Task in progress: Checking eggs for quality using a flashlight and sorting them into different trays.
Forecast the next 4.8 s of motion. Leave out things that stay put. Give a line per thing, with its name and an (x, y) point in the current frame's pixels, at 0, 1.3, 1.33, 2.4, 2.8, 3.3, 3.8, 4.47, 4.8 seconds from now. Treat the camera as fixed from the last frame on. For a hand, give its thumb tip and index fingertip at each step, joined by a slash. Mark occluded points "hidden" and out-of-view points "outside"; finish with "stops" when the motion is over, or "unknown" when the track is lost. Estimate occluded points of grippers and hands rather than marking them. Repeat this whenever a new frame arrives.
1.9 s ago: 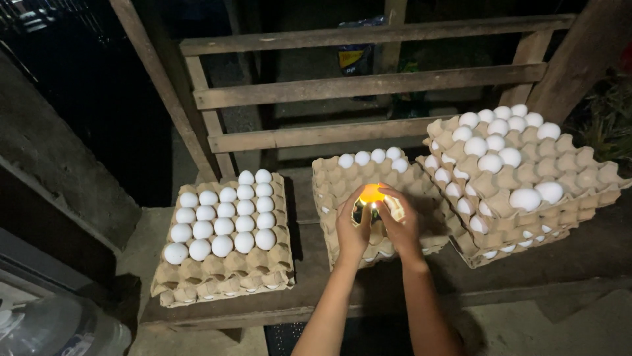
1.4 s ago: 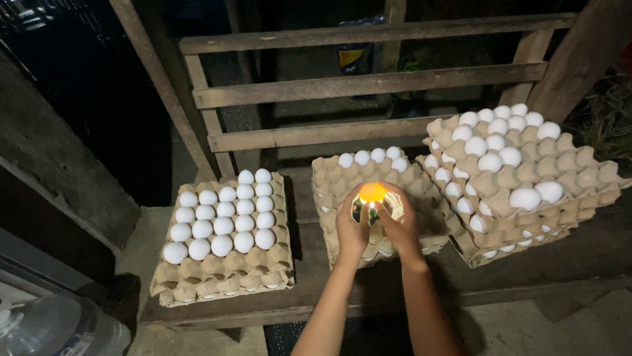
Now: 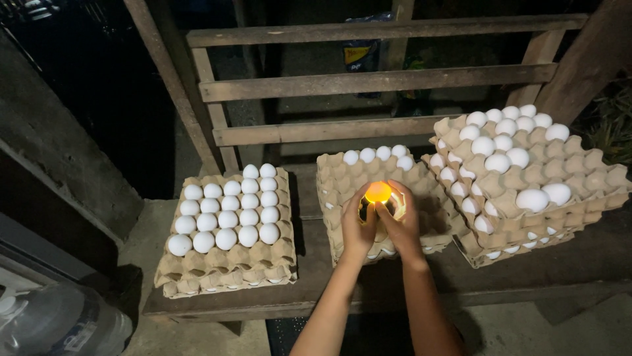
white egg: (378, 192) (354, 187) (348, 186) (235, 175) (238, 182) (236, 182) (232, 183) (235, 178) (235, 178)
left hand: (373, 205)/(368, 186) (347, 208)/(342, 182) (340, 206)/(335, 181) (225, 186)/(220, 168) (229, 192)/(228, 186) (227, 187)/(225, 179) (221, 191)/(219, 188) (234, 214)/(226, 196) (232, 217)/(221, 195)
right hand: (378, 205)/(389, 180) (350, 201)/(358, 177) (344, 201)/(351, 177) (225, 182)/(223, 167) (230, 188)/(225, 175) (227, 185)/(223, 177) (225, 183)/(222, 172) (228, 191)/(221, 183) (229, 189)/(220, 182)

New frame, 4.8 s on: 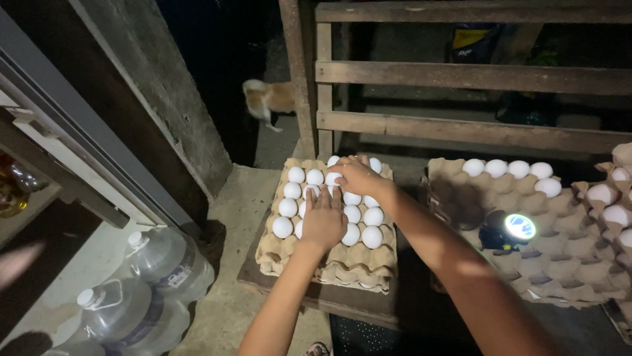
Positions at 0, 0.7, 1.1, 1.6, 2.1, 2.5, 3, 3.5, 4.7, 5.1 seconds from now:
white egg: (473, 167) (473, 167) (473, 167) (488, 177) (492, 174) (525, 170) (557, 208) (560, 231) (567, 240) (569, 239)
left hand: (342, 214)/(333, 188) (365, 196)/(357, 167) (476, 179)/(472, 171) (485, 185)/(481, 172) (497, 186)/(487, 163) (533, 186)/(519, 160) (570, 225)/(550, 196) (564, 251)/(558, 218) (561, 259)/(583, 233) (570, 259)/(585, 234)
right hand: (337, 182)/(329, 172) (431, 158)/(425, 142) (498, 187)/(489, 170) (499, 188)/(492, 168) (503, 180)/(496, 164) (545, 178)/(540, 161) (574, 224)/(570, 197) (575, 248)/(573, 219) (578, 259)/(587, 227) (576, 258)/(586, 231)

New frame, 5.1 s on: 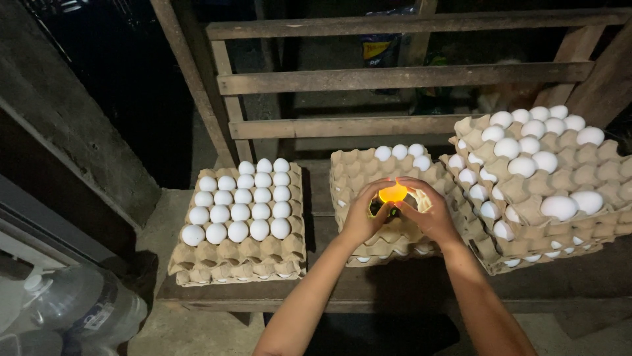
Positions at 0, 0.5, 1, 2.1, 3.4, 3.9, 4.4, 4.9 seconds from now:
white egg: (393, 192) (395, 190) (394, 190) (340, 174) (211, 166) (219, 176) (220, 175) hidden
left hand: (390, 206)/(392, 184) (391, 207)/(391, 182) (390, 204)/(391, 183) (333, 189)/(331, 168) (203, 183)/(204, 164) (216, 185)/(213, 180) (217, 185)/(219, 182) (240, 172)/(228, 151)
right hand: (398, 205)/(400, 183) (398, 205)/(402, 177) (397, 204)/(400, 179) (345, 189)/(348, 163) (212, 172)/(210, 155) (224, 183)/(219, 172) (225, 180)/(218, 168) (245, 179)/(247, 165)

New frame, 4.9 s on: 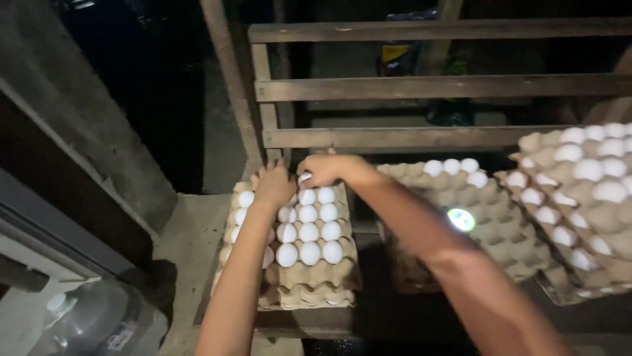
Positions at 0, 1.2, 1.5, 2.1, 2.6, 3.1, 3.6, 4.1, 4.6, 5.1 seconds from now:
white egg: (433, 168) (443, 172) (442, 172) (444, 166) (453, 182) (454, 208) (467, 213) (476, 216) stops
left hand: (295, 183)/(282, 160) (438, 185)/(434, 165) (442, 184)/(431, 165) (434, 179)/(437, 159) (449, 191)/(448, 171) (454, 221)/(449, 198) (465, 225)/(464, 203) (473, 231)/(476, 208) stops
right hand: (302, 190)/(300, 176) (452, 182)/(443, 160) (446, 182)/(438, 163) (444, 177)/(449, 156) (457, 192)/(457, 169) (460, 225)/(457, 195) (472, 229)/(471, 200) (474, 231)/(474, 202) stops

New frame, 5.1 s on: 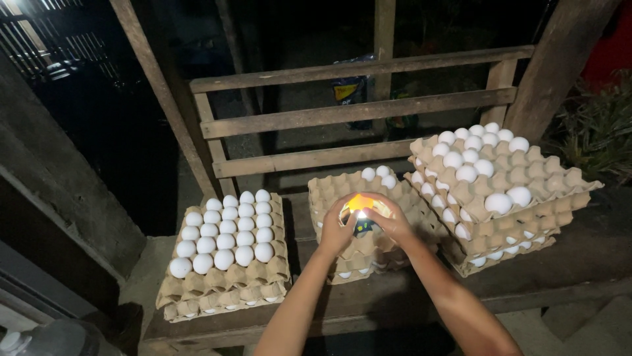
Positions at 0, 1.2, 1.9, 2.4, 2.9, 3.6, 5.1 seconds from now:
white egg: (359, 203) (361, 203) (361, 204) (360, 201) (292, 194) (182, 200) (190, 212)
left hand: (356, 212)/(357, 193) (359, 214)/(355, 194) (359, 213)/(355, 194) (358, 214)/(354, 195) (299, 206)/(294, 185) (195, 203)/(183, 191) (196, 217)/(183, 209)
right hand: (365, 212)/(361, 194) (366, 212)/(363, 192) (367, 212)/(364, 194) (367, 213)/(362, 192) (304, 209)/(300, 187) (210, 228)/(206, 205) (240, 200)/(233, 186)

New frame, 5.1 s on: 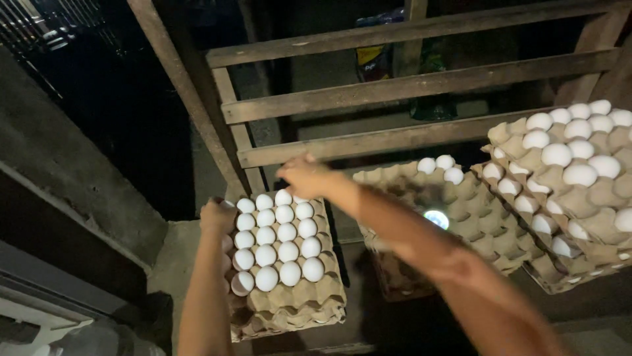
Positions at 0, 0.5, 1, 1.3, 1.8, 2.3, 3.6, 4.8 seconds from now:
white egg: (227, 206) (224, 207) (230, 204) (226, 207) (229, 208) (230, 208) (241, 209) (241, 209)
white egg: (453, 175) (453, 175) (453, 174) (453, 173) (454, 171) (453, 168) (449, 208) (455, 216)
left hand: (233, 209)/(218, 201) (231, 204)/(217, 208) (234, 204)/(221, 204) (234, 209)/(218, 203) (235, 212)/(218, 207) (216, 193)/(210, 206) (372, 198)/(370, 180) (444, 225)/(440, 200)
right hand: (288, 194)/(278, 178) (352, 163)/(346, 144) (407, 157)/(406, 145) (442, 171)/(444, 151) (442, 176)/(458, 154) (441, 176)/(464, 157) (447, 225)/(445, 200) (444, 229)/(442, 198)

